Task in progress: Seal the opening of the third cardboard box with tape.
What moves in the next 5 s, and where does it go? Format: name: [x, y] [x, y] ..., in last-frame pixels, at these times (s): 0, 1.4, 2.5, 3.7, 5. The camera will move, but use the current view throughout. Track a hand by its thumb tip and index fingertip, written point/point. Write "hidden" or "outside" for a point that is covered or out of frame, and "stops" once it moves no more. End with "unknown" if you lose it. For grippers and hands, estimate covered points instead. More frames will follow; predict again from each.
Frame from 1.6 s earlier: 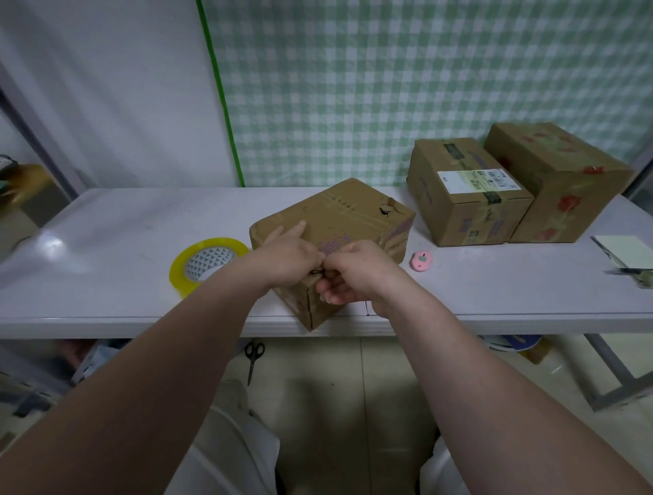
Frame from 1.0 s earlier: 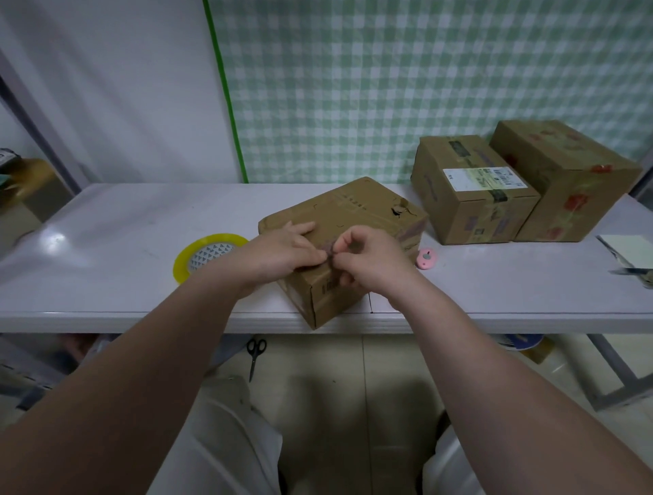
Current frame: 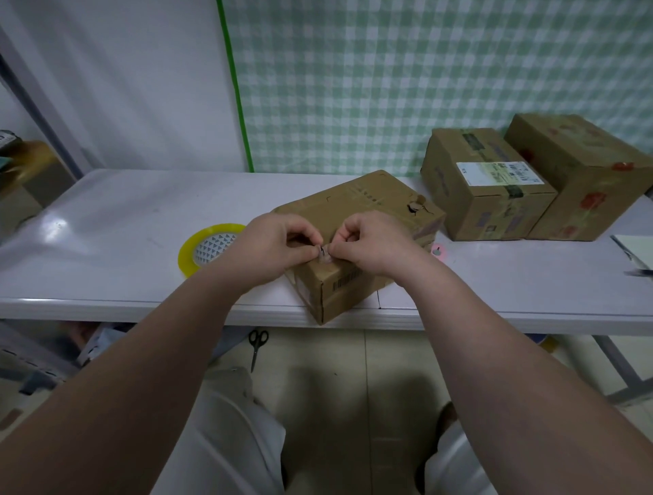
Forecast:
brown cardboard box with torn top: [355, 240] [355, 240] [350, 237] [335, 232] [340, 237]
yellowish roll of packing tape: [217, 255] [217, 255] [217, 255] [217, 255] [239, 243]
left hand: [318, 254]/[323, 247] [315, 244]/[314, 252] [347, 291]/[330, 252] [342, 267]/[352, 248] [247, 246]/[237, 236]
right hand: [324, 246]/[334, 252] [339, 243]/[346, 247] [352, 229]/[362, 230] [367, 226]/[366, 203] [337, 267]/[359, 210]

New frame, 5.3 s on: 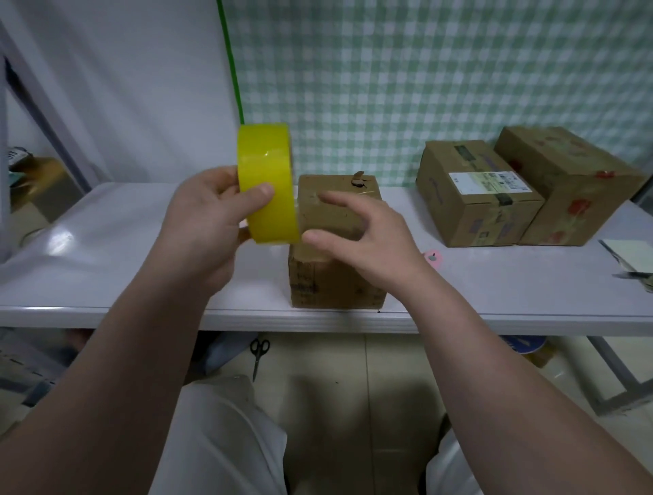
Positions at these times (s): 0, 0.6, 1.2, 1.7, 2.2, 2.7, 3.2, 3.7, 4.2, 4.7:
yellowish roll of packing tape: [267, 184] [406, 227] [435, 235] [434, 251] [439, 273] [450, 289] [448, 288] [434, 295] [441, 312] [433, 296]
left hand: [272, 183]/[274, 172] [379, 202]/[380, 181] [395, 203]/[400, 207] [394, 212]/[394, 227] [395, 210]/[392, 222] [399, 216]/[392, 222] [386, 215]/[383, 220] [383, 222]/[378, 233] [388, 201]/[378, 208] [367, 214]/[362, 226]
right hand: [302, 230]/[318, 190] [379, 275]/[381, 249] [400, 278]/[405, 255] [396, 290]/[410, 271] [415, 281]/[419, 276] [424, 267]/[425, 281] [401, 234]/[429, 271] [400, 240]/[407, 275] [397, 250]/[418, 285] [410, 252]/[421, 277]

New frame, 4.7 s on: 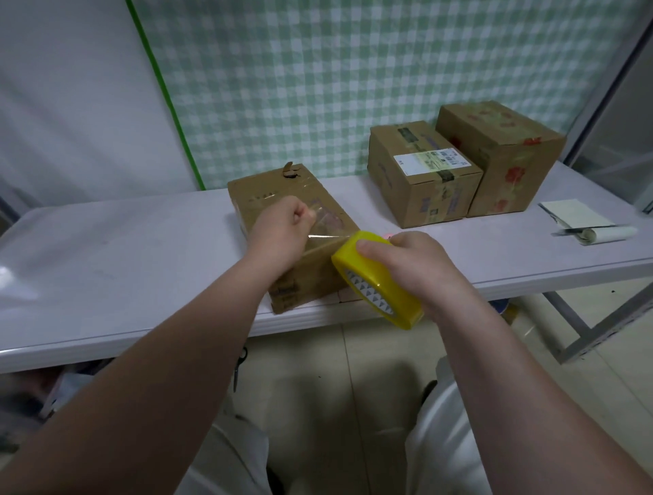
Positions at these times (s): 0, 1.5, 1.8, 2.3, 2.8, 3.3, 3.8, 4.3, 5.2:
yellowish roll of packing tape: [377, 280] [387, 289] [388, 289] [383, 291] [381, 294] [379, 293] [375, 301] [347, 319] [344, 328]
left hand: [311, 206]/[308, 219] [334, 194]/[323, 207] [334, 197]/[320, 205] [319, 180]/[327, 179] [359, 245]/[358, 210] [352, 231]/[340, 197] [352, 230]/[325, 194] [336, 243]/[324, 208] [339, 263]/[325, 216]
right hand: [350, 239]/[370, 262] [376, 242]/[400, 246] [377, 246]/[396, 272] [371, 243]/[380, 275] [370, 246]/[380, 272] [369, 244]/[376, 270] [358, 254]/[363, 280] [330, 286]/[325, 299] [328, 278]/[323, 294]

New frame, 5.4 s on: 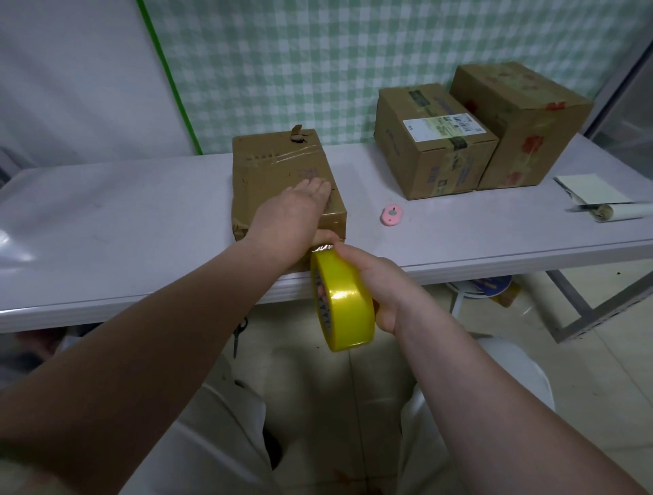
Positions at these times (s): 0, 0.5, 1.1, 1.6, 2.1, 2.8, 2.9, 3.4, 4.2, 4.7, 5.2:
yellowish roll of packing tape: [342, 298] [321, 303] [309, 307] [306, 309] [309, 309] [305, 311] [303, 311] [300, 309] stops
small pink box cutter: [392, 214] [392, 214] [386, 223] [381, 231] [353, 224] [310, 242] [308, 243] [307, 243] [310, 239] [302, 238] hidden
left hand: [338, 237]/[328, 183] [329, 256]/[326, 261] [322, 259]/[311, 248] [316, 260]/[307, 248] [318, 261]/[304, 252] stops
right hand: [330, 244]/[326, 262] [319, 251]/[310, 270] [380, 220]/[380, 212] [380, 229]/[376, 234] [344, 226]/[340, 221] [303, 240]/[318, 239] [299, 238]/[314, 237] [296, 233]/[309, 233] [305, 236]/[310, 239] [295, 231]/[313, 232] [296, 234]/[307, 236]

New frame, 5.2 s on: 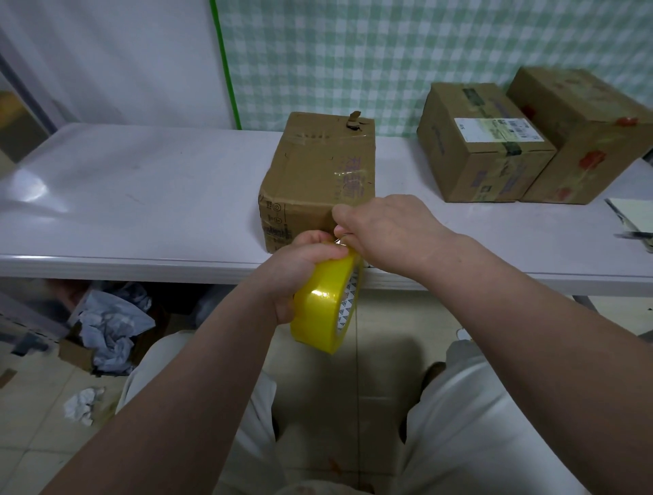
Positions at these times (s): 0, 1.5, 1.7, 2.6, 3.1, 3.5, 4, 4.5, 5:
yellowish roll of packing tape: [326, 298] [316, 307] [317, 314] [313, 313] [245, 264] [197, 228] stops
left hand: [351, 255]/[341, 245] [344, 274]/[336, 253] [350, 289]/[342, 261] [342, 294]/[332, 263] [271, 244]/[255, 216] [231, 237]/[231, 196] [357, 211]/[330, 170] [342, 243]/[322, 179] [352, 219]/[326, 180]
right hand: [337, 221]/[348, 224] [385, 230]/[382, 239] [341, 263]/[340, 268] [332, 255]/[328, 262] [351, 212]/[364, 194] [349, 206]/[354, 186] [364, 202]/[356, 186] [354, 215]/[360, 181] [352, 218]/[368, 173]

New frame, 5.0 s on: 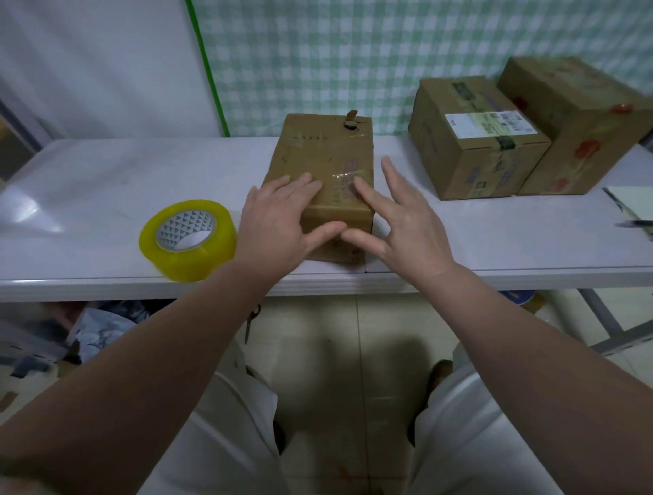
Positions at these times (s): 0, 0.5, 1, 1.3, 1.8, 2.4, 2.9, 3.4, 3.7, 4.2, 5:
brown cardboard box with torn top: [319, 187] [322, 187] [321, 187] [321, 181] [325, 172] [299, 149] [295, 171] [327, 208] stops
left hand: [344, 226]/[316, 186] [317, 212]/[315, 191] [318, 211]/[316, 189] [325, 191]/[303, 179] [367, 190]/[312, 148] [277, 154]/[312, 133] [287, 158]/[297, 165] [317, 223]/[307, 213] [304, 213]/[306, 208] [307, 220]/[304, 210] [294, 231]/[289, 224]
right hand: [343, 225]/[358, 177] [333, 193]/[331, 170] [333, 226]/[338, 180] [366, 180]/[365, 164] [399, 142]/[404, 140] [399, 126]/[390, 139] [377, 155]/[366, 169] [357, 196]/[358, 191] [352, 195]/[347, 190] [314, 211]/[302, 203] [307, 222]/[304, 226]

